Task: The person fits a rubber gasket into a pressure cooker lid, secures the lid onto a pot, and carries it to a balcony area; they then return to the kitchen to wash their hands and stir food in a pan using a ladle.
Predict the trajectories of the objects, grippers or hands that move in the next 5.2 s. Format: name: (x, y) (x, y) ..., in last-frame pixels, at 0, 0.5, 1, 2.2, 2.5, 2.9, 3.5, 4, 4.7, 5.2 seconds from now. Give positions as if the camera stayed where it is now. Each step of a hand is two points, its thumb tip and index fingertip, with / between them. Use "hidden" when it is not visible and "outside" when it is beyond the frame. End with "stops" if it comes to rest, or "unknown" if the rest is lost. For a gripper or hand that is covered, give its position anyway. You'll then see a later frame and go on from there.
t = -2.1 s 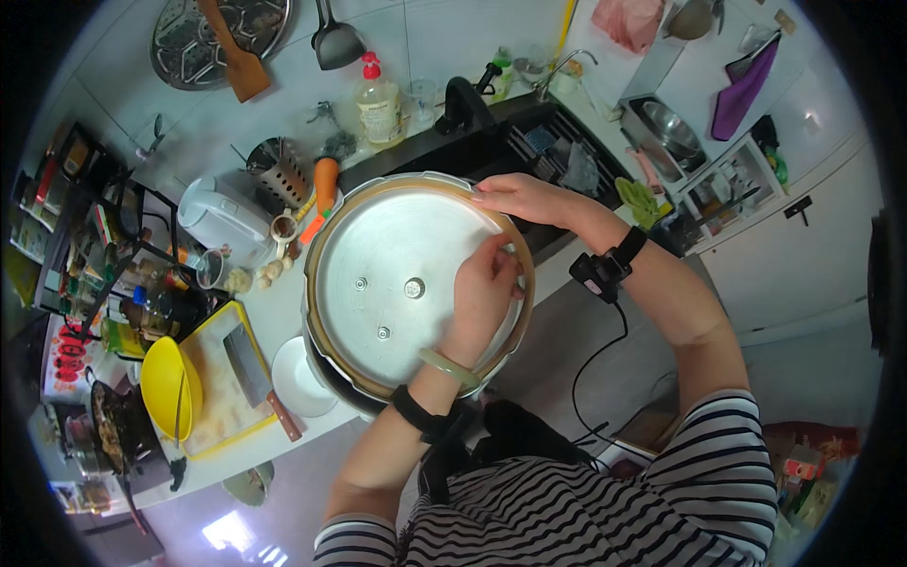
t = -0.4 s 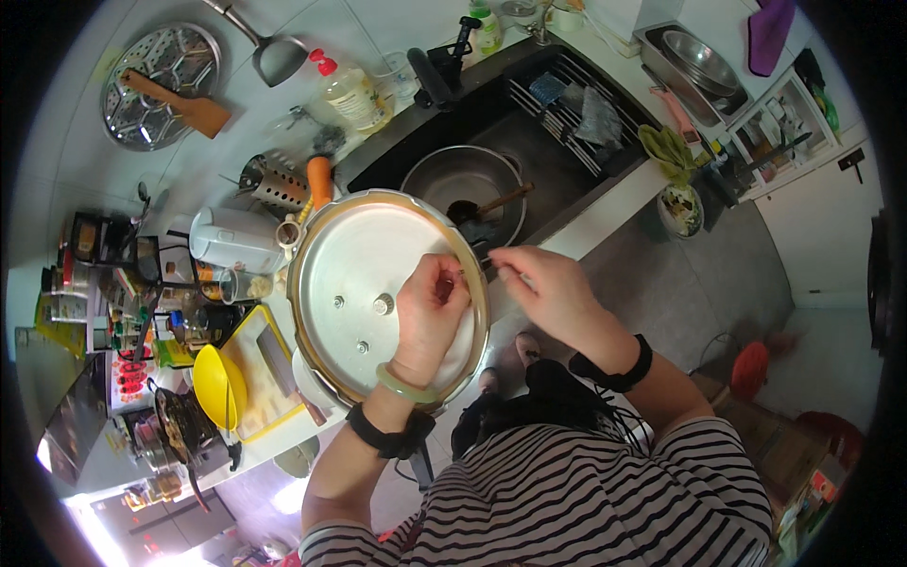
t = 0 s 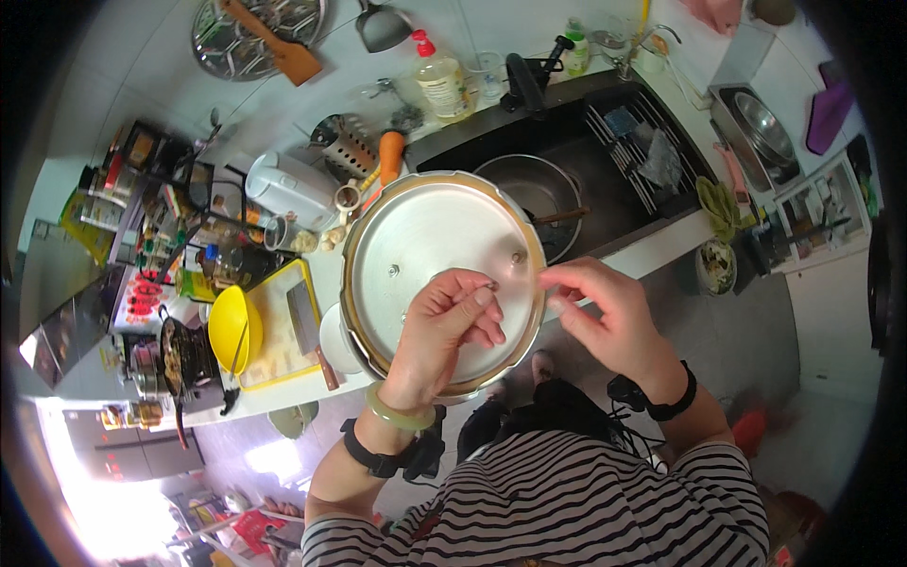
silver pressure cooker lid: (442, 281) (442, 281) (442, 281) (442, 281) (442, 281) (442, 281) (442, 281) (439, 284) (451, 272) (468, 261)
tan rubber gasket ring: (442, 281) (442, 281) (442, 281) (442, 281) (442, 281) (442, 281) (442, 281) (439, 283) (452, 272) (469, 261)
small metal screw: (492, 286) (480, 402) (349, 534) hidden hidden hidden hidden hidden hidden hidden
left hand: (479, 286)/(486, 285) (470, 409)/(480, 414) (341, 555)/(342, 540) (195, 541)/(198, 519) (199, 542)/(199, 520) outside (370, 516)/(373, 503) (490, 408)/(473, 375) (506, 377)/(502, 355) (387, 384)/(372, 369)
right hand: (556, 302)/(547, 275) (483, 405)/(471, 398) (355, 535)/(347, 534) (244, 368)/(246, 366) (241, 381)/(243, 380) (303, 474)/(305, 474) (484, 525)/(477, 514) (582, 296)/(569, 289) (535, 201)/(534, 216) (527, 229)/(536, 227)

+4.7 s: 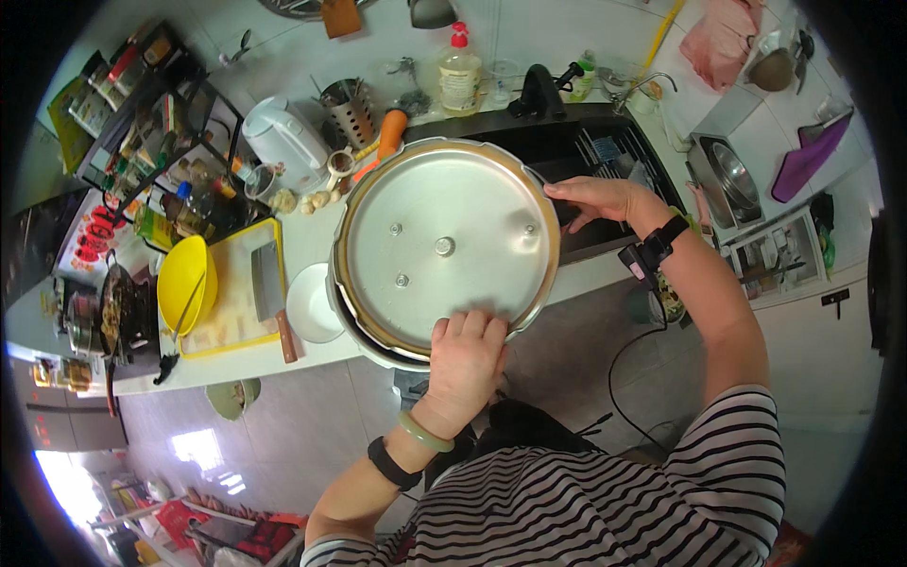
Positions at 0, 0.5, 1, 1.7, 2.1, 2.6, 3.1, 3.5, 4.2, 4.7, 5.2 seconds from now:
silver pressure cooker lid: (446, 247) (462, 241) (494, 170) (440, 245) (432, 287) (462, 294) (464, 294) (441, 266) (441, 264) (433, 269) (446, 268)
tan rubber gasket ring: (446, 247) (459, 242) (485, 172) hidden hidden hidden hidden hidden hidden hidden (444, 381)
left hand: (500, 351)/(501, 326) (376, 345)/(364, 326) (332, 289)/(342, 276) (290, 253)/(335, 266) (318, 297)/(334, 305) (367, 276)/(363, 286) (391, 226)/(391, 239) (374, 188)/(373, 201) (367, 187)/(375, 184) (362, 188)/(373, 183) (344, 186)/(359, 181)
right hand: (549, 187)/(536, 206) (540, 207)/(542, 212) (581, 165)/(585, 161) (554, 279)/(529, 223) (539, 355)/(520, 298) (516, 383)/(523, 365) (483, 392)/(498, 371) (455, 356)/(461, 331) (421, 354)/(431, 325) (391, 351)/(395, 323) (472, 352)/(475, 329)

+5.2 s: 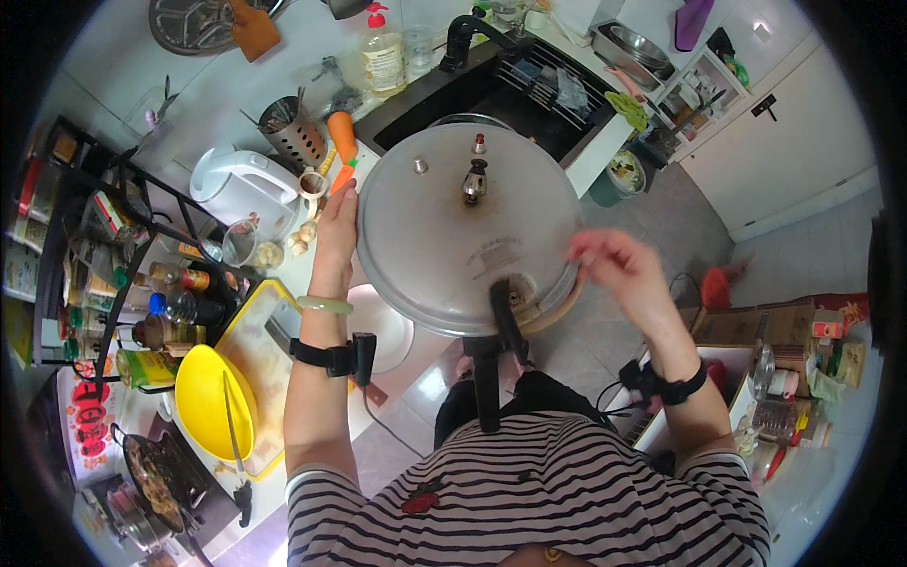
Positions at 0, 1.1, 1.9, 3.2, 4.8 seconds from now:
silver pressure cooker lid: (469, 227) (490, 223) (488, 223) (305, 209) (446, 249)
tan rubber gasket ring: (556, 315) (556, 315) (555, 292) (503, 177) (480, 274)
left hand: (351, 190)/(357, 182) (499, 335)/(478, 292) (494, 332)/(453, 281) (306, 371)/(310, 326) (477, 354)/(491, 340)
right hand: (585, 261)/(574, 242) (601, 242)/(595, 223) (560, 259)/(546, 240) (428, 169)/(355, 118) (594, 282)/(552, 291)

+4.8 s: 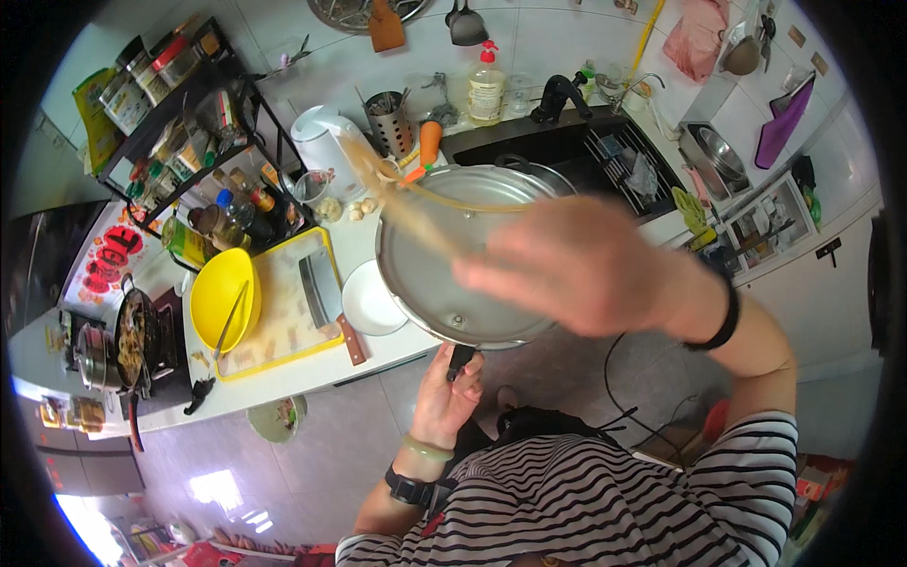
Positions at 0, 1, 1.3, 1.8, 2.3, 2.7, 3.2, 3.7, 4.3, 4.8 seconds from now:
silver pressure cooker lid: (461, 248) (481, 263) stops
tan rubber gasket ring: (425, 206) (469, 254) (466, 257) (465, 261) (468, 262) (471, 261) (466, 265) stops
right hand: (530, 275)/(485, 257) (548, 324)/(530, 315) (546, 334)/(528, 332) (546, 328)/(529, 328) (553, 330)/(534, 333) (566, 220)/(558, 215) (547, 217)/(552, 213) (539, 208)/(547, 205) (487, 174)/(481, 170) (463, 173)/(447, 166)

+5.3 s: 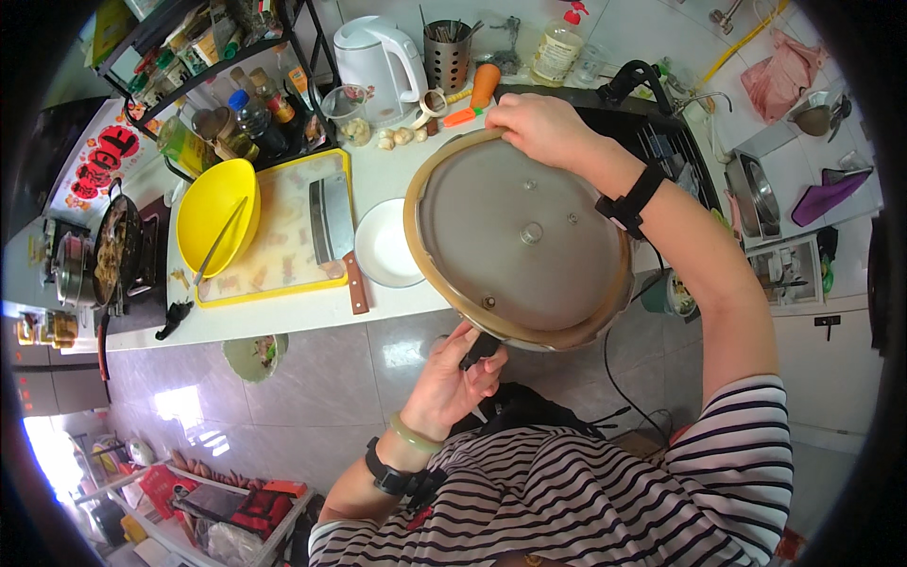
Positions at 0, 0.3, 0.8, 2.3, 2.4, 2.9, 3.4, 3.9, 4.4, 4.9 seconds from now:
right hand: (507, 134)/(498, 128) (511, 137)/(500, 136) (523, 131)/(517, 126) (464, 179)/(453, 174) (464, 181)/(456, 178) (475, 177)/(469, 169) (437, 263)/(448, 267) (435, 261)/(445, 263) (456, 260)/(460, 260) (454, 191)/(439, 184)

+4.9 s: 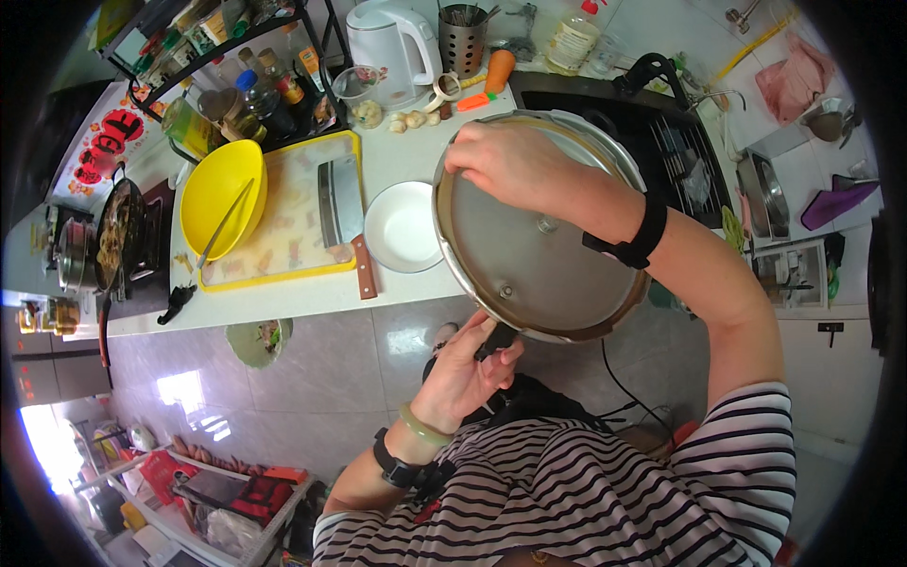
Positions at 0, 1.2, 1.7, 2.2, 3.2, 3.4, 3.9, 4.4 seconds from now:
silver pressure cooker lid: (541, 227) (553, 225) (499, 126) (586, 162) (584, 200) (569, 191) (574, 194) (589, 196)
tan rubber gasket ring: (541, 227) (550, 227) (505, 126) hidden hidden hidden hidden hidden
left hand: (488, 317)/(509, 310) (467, 311)/(491, 316) (437, 314)/(450, 270) (495, 278)/(497, 207) (585, 330)/(583, 281) (598, 324)/(587, 272) (609, 336)/(601, 282) (481, 325)/(456, 287)
right hand: (471, 174)/(456, 167) (650, 256)/(650, 238) (649, 279)/(647, 254) (712, 214)/(687, 182) (656, 203)/(642, 194) (644, 179)/(631, 162) (652, 184)/(639, 164) (654, 288)/(656, 266)

